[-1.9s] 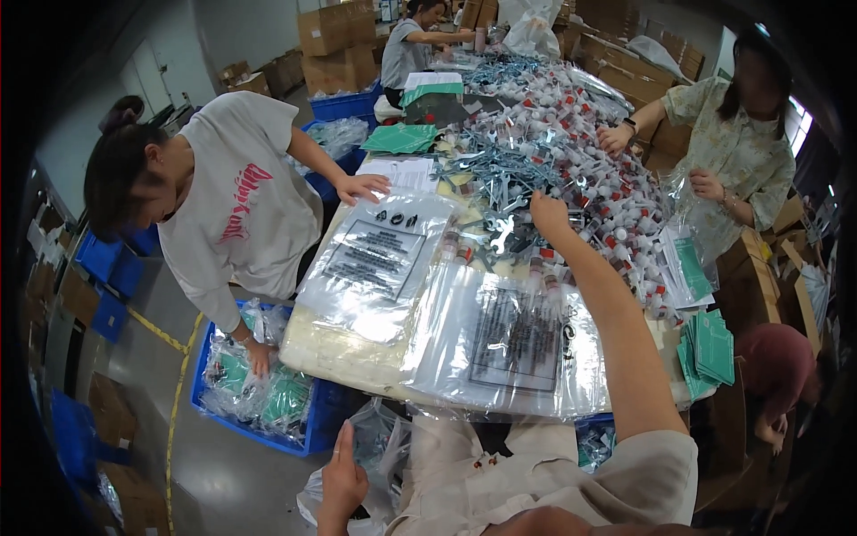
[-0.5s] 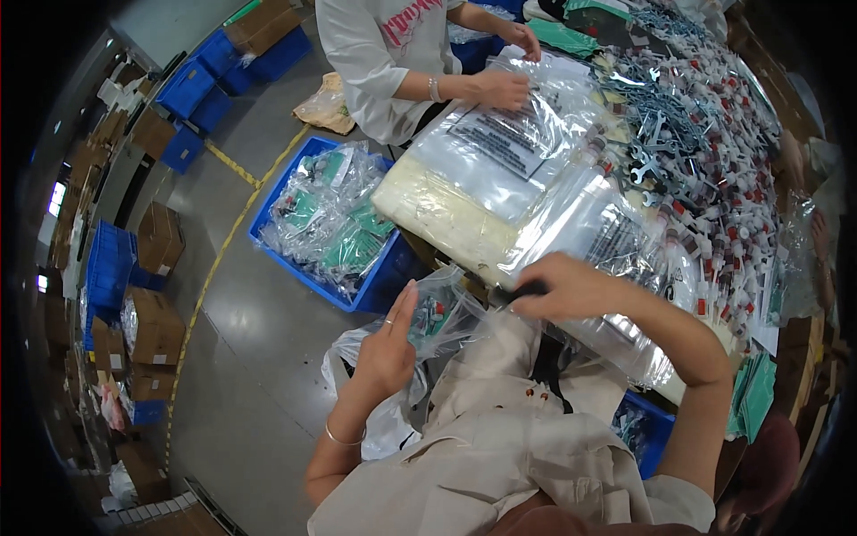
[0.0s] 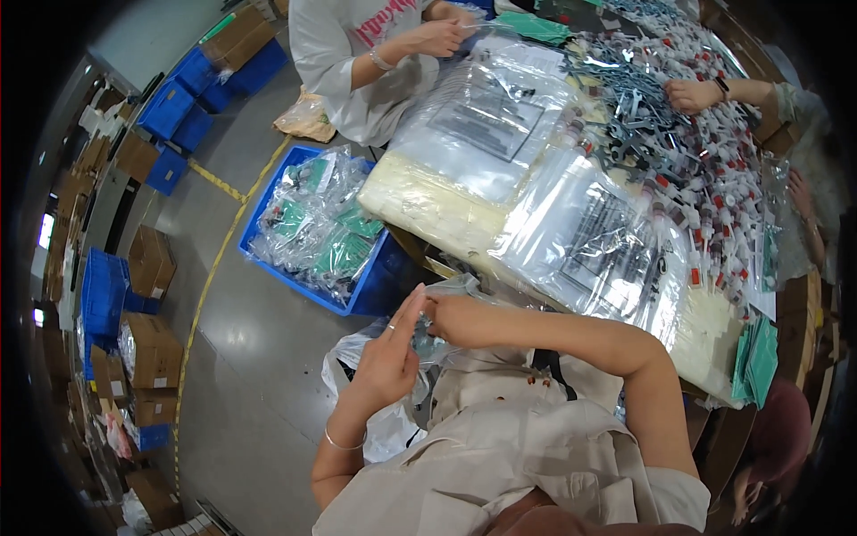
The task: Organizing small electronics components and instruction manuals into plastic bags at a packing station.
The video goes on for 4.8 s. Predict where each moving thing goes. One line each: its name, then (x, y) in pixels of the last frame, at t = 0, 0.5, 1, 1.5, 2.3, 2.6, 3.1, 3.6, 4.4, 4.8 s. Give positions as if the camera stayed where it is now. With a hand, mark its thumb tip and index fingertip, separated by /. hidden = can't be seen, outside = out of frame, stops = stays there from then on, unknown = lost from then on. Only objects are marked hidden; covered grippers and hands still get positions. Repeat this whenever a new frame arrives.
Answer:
clear plastic bag: (442, 319) (479, 393) (701, 479) (635, 482) hidden hidden hidden hidden hidden hidden
clear plastic bag: (596, 244) (596, 244) (596, 244) (596, 244) (593, 249) (600, 249) (604, 249) (600, 254) (627, 257) (603, 247)
left hand: (402, 353)/(422, 293) (432, 386)/(496, 320) (684, 457)/(727, 369) (581, 311)/(596, 296) (647, 301)/(650, 288) (650, 290)/(651, 284) (652, 305)/(659, 277) (646, 272)/(644, 272) (631, 234)/(670, 210) (649, 321)/(701, 301)
right hand: (433, 331)/(428, 317) (557, 404)/(573, 394) (717, 496)/(718, 489) (662, 467)/(662, 461) (661, 350)/(657, 342) (672, 295)/(664, 298) (648, 292)/(647, 294) (653, 273)/(645, 290) (682, 312)/(683, 320) (599, 269)/(601, 238)

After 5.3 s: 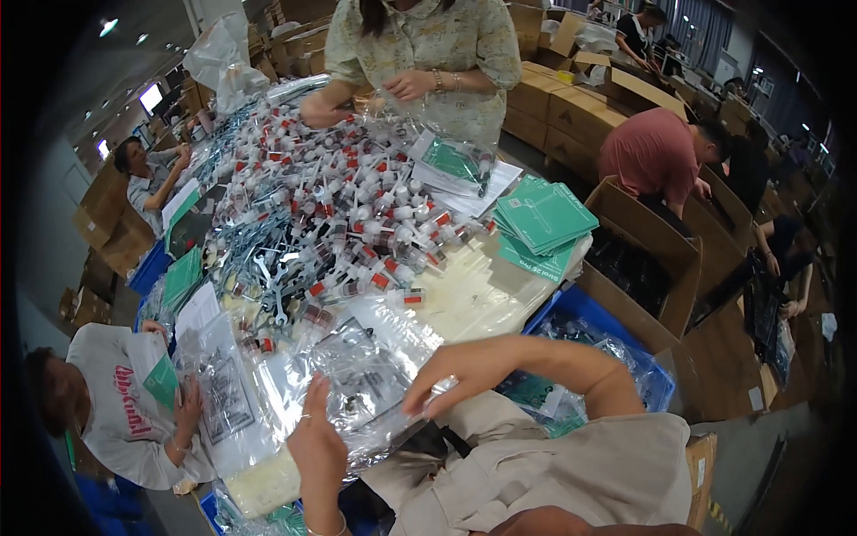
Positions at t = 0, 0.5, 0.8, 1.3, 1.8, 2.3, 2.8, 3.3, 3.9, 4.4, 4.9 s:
clear plastic bag: (362, 391) (349, 391) (350, 393) (363, 395) (367, 391) (376, 419) (369, 412) (360, 412) (360, 417) (379, 425) (340, 435)
green user guide: (549, 216) (546, 216) (544, 217) (545, 217) (521, 241) (408, 372) (401, 374) (401, 375) (399, 375) (378, 369) (367, 375)
white instruction sheet: hidden hidden hidden hidden hidden hidden (479, 188) (481, 190) (478, 183) (489, 145) (397, 322)
left hand: (322, 428)/(326, 386) (308, 434)/(314, 393) (317, 434)/(321, 393) (337, 429)/(347, 390) (356, 416)/(368, 384) (381, 378)/(391, 377) (380, 383)/(387, 387) (382, 385)/(387, 391) (381, 384)/(385, 394) (360, 383)/(365, 376) (328, 381)/(341, 374)
right hand: (430, 403)/(409, 396) (539, 252)/(534, 226) (538, 253)/(533, 232) (537, 244)/(535, 238) (532, 272)/(528, 250) (444, 407)/(421, 404) (511, 167)/(522, 160) (512, 173)/(521, 160) (511, 164)/(513, 164) (522, 113)/(513, 110) (369, 271)/(370, 268)

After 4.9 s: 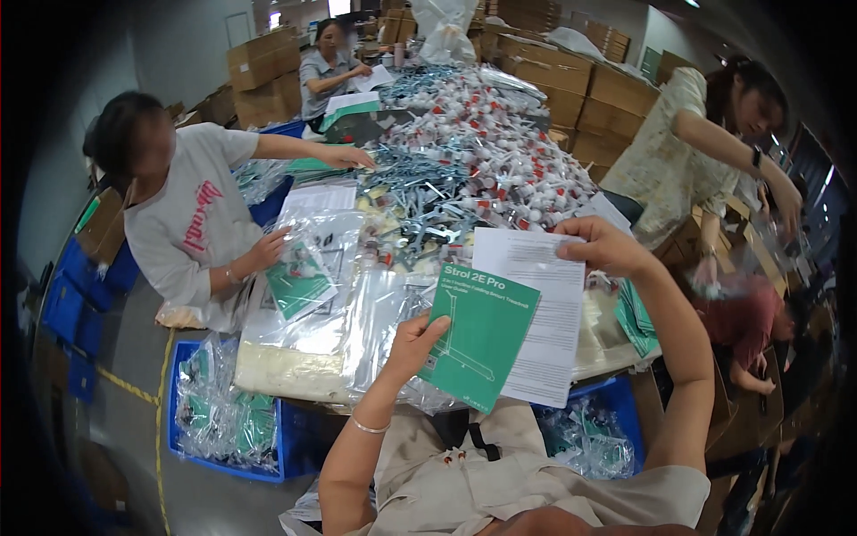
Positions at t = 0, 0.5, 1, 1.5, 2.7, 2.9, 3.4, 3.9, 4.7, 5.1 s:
clear plastic bag: (422, 368) (395, 353) (365, 360) (375, 406) (320, 449) (333, 447) (328, 440) (326, 443) (309, 437) (323, 445)
green user guide: (478, 335) (471, 361) (472, 353) (377, 402) (306, 457) (321, 459) (323, 452) (317, 456) (300, 451) hidden
white instruction sheet: (536, 308) (499, 336) (488, 361) (404, 411) (318, 452) (333, 446) (332, 440) (330, 444) (315, 441) hidden
small bottle and hex key: hidden hidden hidden hidden (404, 257) (400, 258) (413, 258) (392, 204) (311, 364) (325, 451)
left hand: (444, 319)/(453, 322) (453, 343)/(452, 351) (391, 387)/(401, 334) (408, 433)/(412, 377) (293, 468)/(288, 426) (304, 466)/(297, 424) (300, 459)/(296, 419) (297, 462)/(291, 425) (294, 470)/(270, 431) (312, 468)/(283, 427)
right hand: (556, 256)/(552, 256) (503, 322)/(493, 320) (523, 339)/(515, 342) (420, 396)/(416, 391) (409, 266)/(410, 246) (411, 269)/(412, 251) (418, 271)/(414, 254) (398, 210)/(397, 202) (308, 388)/(294, 367) (322, 474)/(330, 475)

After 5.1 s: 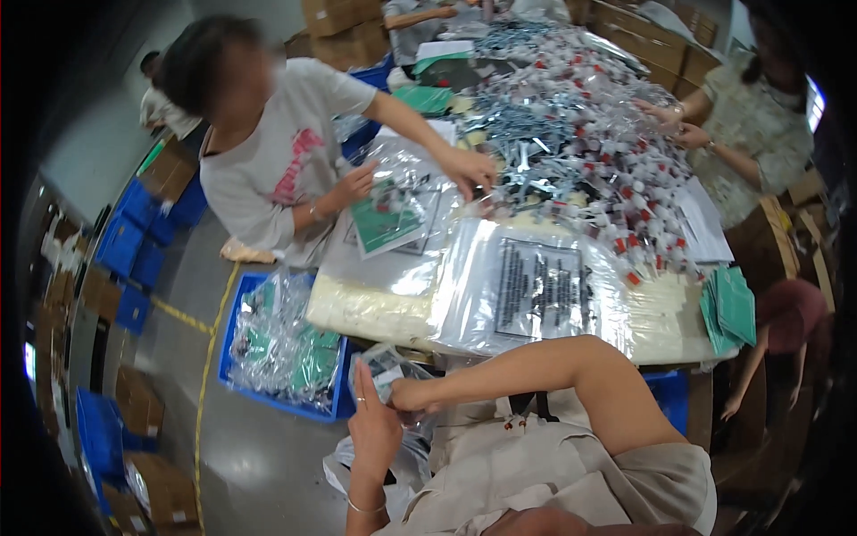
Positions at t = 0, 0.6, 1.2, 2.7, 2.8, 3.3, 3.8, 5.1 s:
small bottle and hex key: (394, 394) (402, 399) (410, 403) (403, 408) (405, 406) (411, 405) hidden hidden
small wrench and dark hardware: hidden hidden (546, 188) (576, 166) (571, 169) (553, 179) (567, 166) (397, 402)
left hand: (380, 411)/(360, 365) (374, 424)/(359, 380) (382, 419)/(366, 376) stops
right hand: (385, 417)/(393, 419) (479, 247)/(474, 243) (550, 198)/(555, 192) (577, 154)/(572, 159) (566, 168)/(564, 172) (545, 184)/(561, 178) (555, 177)/(564, 173) (421, 414)/(413, 397)

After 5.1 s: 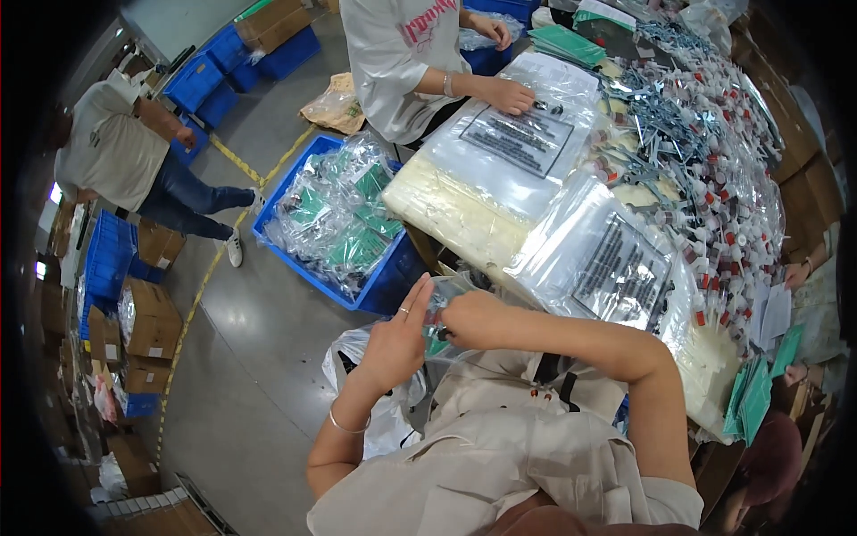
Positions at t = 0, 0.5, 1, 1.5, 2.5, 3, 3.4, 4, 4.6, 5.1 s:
clear plastic bag: (445, 319) (458, 348) (619, 456) (669, 509) (589, 438) (589, 438) hidden hidden hidden hidden
green user guide: (437, 340) (473, 357) (599, 452) (672, 499) (591, 435) (591, 435) hidden hidden hidden hidden
left hand: (407, 339)/(426, 286) (395, 352)/(451, 296) (711, 493)/(750, 394) (668, 392)/(680, 382) (622, 352)/(630, 338) (587, 357)/(602, 342) (645, 351)/(652, 317) (647, 309)/(646, 306) (649, 336)/(662, 308) (630, 310)/(628, 308)
right hand: (457, 344)/(455, 323) (524, 383)/(524, 369) (703, 505)/(707, 498) (684, 515)/(683, 512) (511, 466)/(542, 472) (556, 460)/(558, 465) (620, 417)/(618, 410) (665, 344)/(669, 330) (652, 323)/(646, 324) (635, 307)/(627, 321)

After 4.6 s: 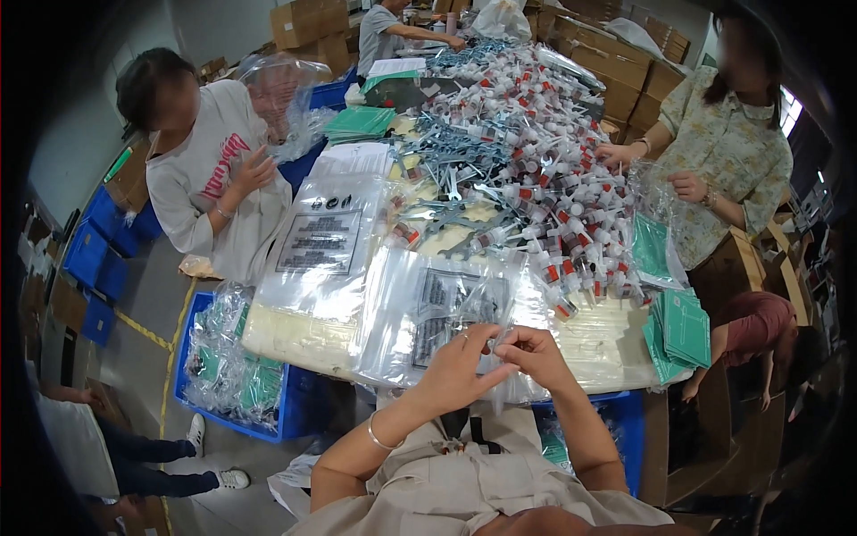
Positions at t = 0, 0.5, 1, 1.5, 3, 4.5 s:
clear plastic bag: (455, 322) (454, 323) (451, 320) (462, 339) (458, 349) (468, 366)
green user guide: (686, 328) (686, 328) (686, 328) (686, 328) (681, 327) (578, 315)
left hand: (499, 363)/(497, 333) (471, 349)/(471, 348) (451, 350)/(458, 333) (401, 357)/(434, 312) (423, 347)/(461, 319) (480, 339)/(488, 350)
right hand: (501, 348)/(498, 351) (475, 344)/(477, 358) (472, 353)/(476, 373) (456, 382)/(459, 367) (668, 351)/(674, 336) (614, 367)/(609, 363)

